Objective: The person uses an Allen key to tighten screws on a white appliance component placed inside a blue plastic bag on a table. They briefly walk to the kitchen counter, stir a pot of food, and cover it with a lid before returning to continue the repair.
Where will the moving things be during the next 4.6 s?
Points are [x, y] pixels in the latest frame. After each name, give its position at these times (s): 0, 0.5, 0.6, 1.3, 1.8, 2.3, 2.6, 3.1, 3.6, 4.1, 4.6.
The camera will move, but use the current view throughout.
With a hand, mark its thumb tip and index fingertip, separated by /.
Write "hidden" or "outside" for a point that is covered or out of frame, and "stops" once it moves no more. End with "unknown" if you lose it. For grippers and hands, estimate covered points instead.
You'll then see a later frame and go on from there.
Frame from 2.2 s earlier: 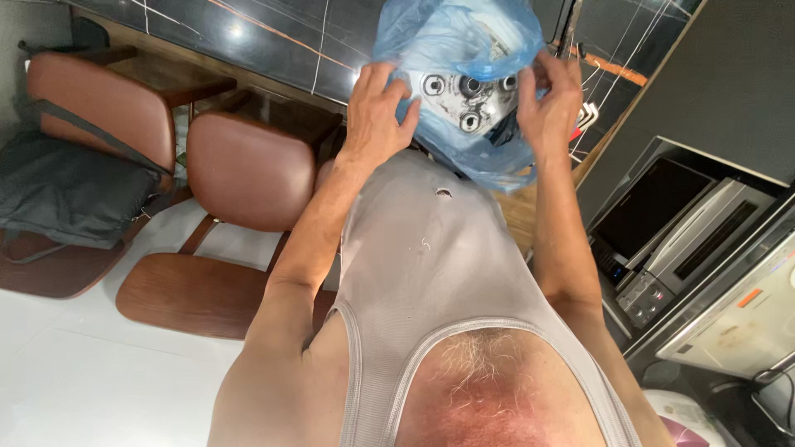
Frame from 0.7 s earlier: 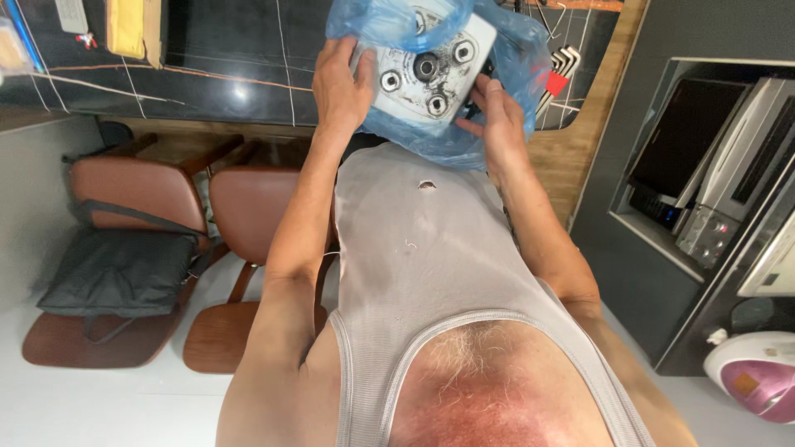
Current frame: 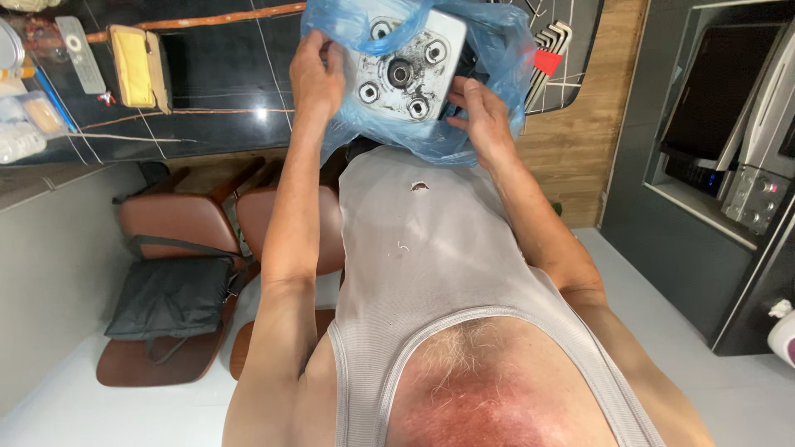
left hand: [336, 43]/[334, 46] [331, 38]/[335, 41] [331, 37]/[335, 41] [346, 39]/[340, 39] [371, 76]/[362, 53] [409, 94]/[408, 54] [409, 89]/[406, 53] [410, 91]/[401, 45] stops
right hand: [473, 82]/[453, 80] [470, 78]/[454, 75] [468, 78]/[453, 74] [522, 46]/[514, 33] [557, 35]/[552, 27] [544, 49]/[536, 47] [544, 53]/[536, 51] [543, 56]/[535, 54] [542, 58]/[535, 55] [540, 57]/[533, 54] [540, 62]/[529, 60]

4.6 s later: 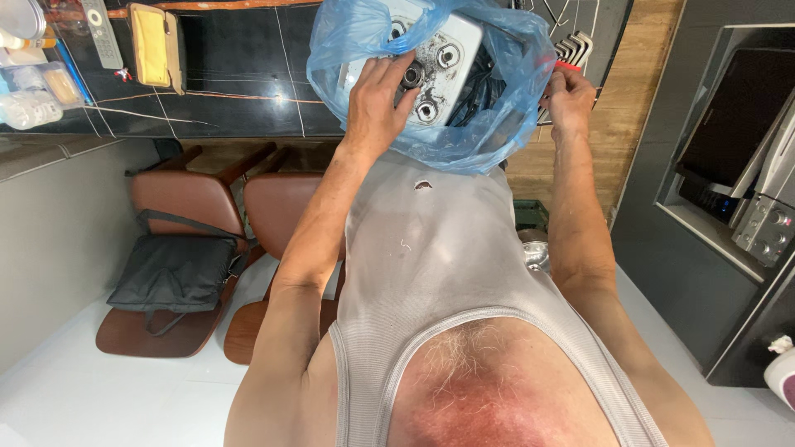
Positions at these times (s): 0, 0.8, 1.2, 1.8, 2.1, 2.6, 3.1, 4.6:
Allen key set in red holder: [565, 66] [565, 68] [565, 68] [572, 62] [545, 80] stops
left hand: [416, 92]/[410, 50] [417, 92]/[410, 51] [418, 92]/[409, 50] [422, 87]/[415, 58] [422, 74]/[417, 61] [422, 91]/[415, 56] stops
right hand: [556, 72]/[546, 69] [554, 75]/[545, 75] [553, 76]/[544, 76] [558, 70]/[553, 64] [563, 41]/[564, 30] [555, 26]/[558, 14] [565, 6]/[565, 0] [465, 83]/[460, 83]

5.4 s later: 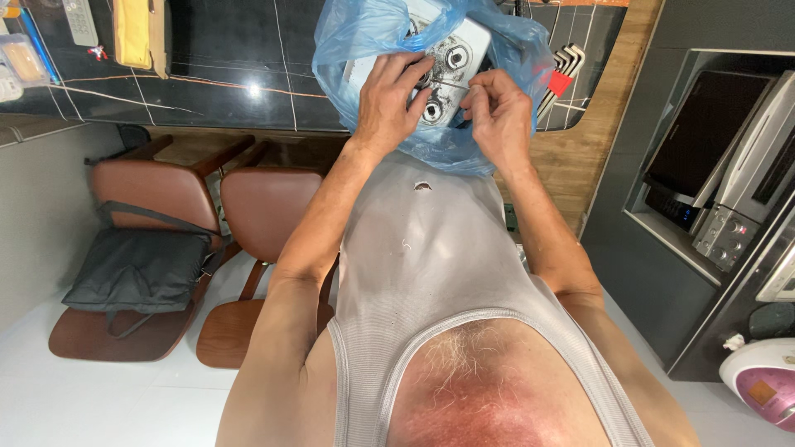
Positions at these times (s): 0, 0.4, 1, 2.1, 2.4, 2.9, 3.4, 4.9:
blue plastic bag: [432, 78] [432, 78] [432, 78] [432, 78] [432, 78] [432, 78] [432, 78] [418, 71]
right hand: [476, 86]/[470, 86] [477, 86]/[471, 86] [476, 87]/[469, 87] [472, 91]/[467, 90] [464, 92]/[458, 87] [451, 92]/[446, 87] [576, 38]/[572, 26] [513, 81]/[511, 69]

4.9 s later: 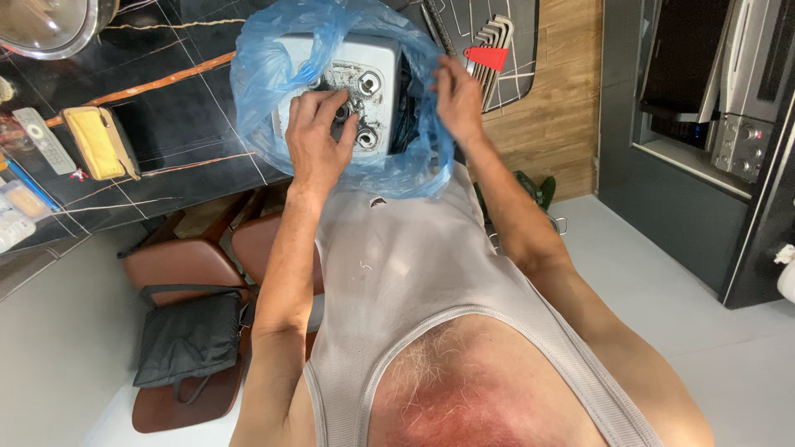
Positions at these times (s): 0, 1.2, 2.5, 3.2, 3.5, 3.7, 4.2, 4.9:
small Allen key: hidden hidden hidden [375, 101] [354, 109] [371, 118] [372, 115] [376, 114]
left hand: [354, 115]/[345, 91] [352, 117]/[341, 92] [344, 131]/[318, 96] [373, 110]/[377, 101] [348, 111]/[356, 106] [351, 117]/[352, 105] [346, 133]/[316, 104] [340, 127]/[322, 102]
right hand: [442, 74]/[438, 63] [453, 9]/outside [462, 8]/[468, 0] [386, 118]/[388, 111] [380, 126]/[381, 124] [388, 125]/[386, 129] [396, 118]/[399, 124] [398, 117]/[401, 123]

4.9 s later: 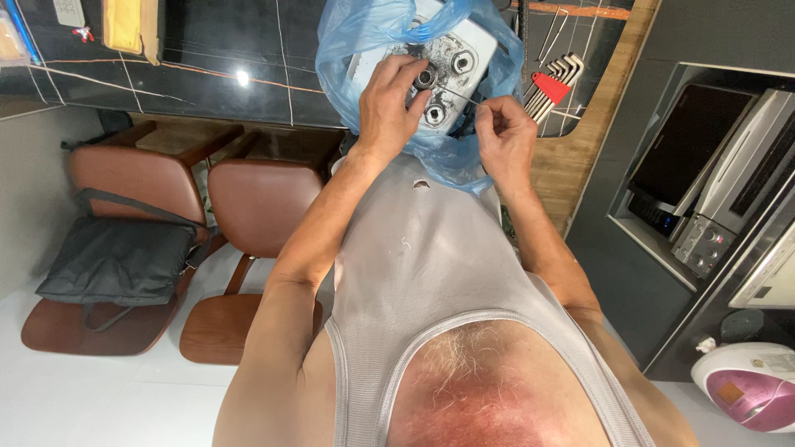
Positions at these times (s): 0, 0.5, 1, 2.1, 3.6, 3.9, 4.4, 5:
right hand: [482, 107]/[480, 114] [479, 102]/[479, 105] [479, 104]/[479, 105] [464, 105]/[463, 106] [471, 106]/[459, 102] [475, 101]/[464, 95] [469, 105]/[455, 100] [471, 110]/[465, 100]

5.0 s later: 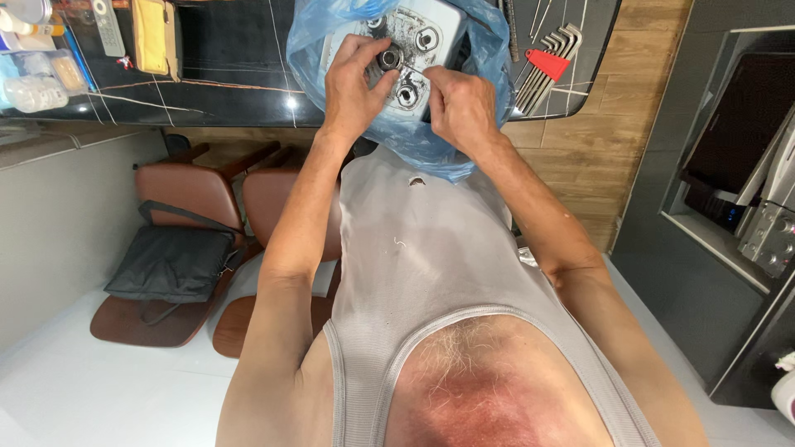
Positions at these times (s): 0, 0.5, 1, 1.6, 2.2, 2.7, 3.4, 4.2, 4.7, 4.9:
right hand: [437, 85]/[428, 76] [436, 79]/[426, 81] [433, 83]/[427, 79] [438, 91]/[435, 86] [437, 80]/[438, 83] [435, 87]/[424, 85] [434, 85]/[422, 76] [419, 71]/[415, 65] [421, 69]/[421, 67] [421, 69]/[419, 71]

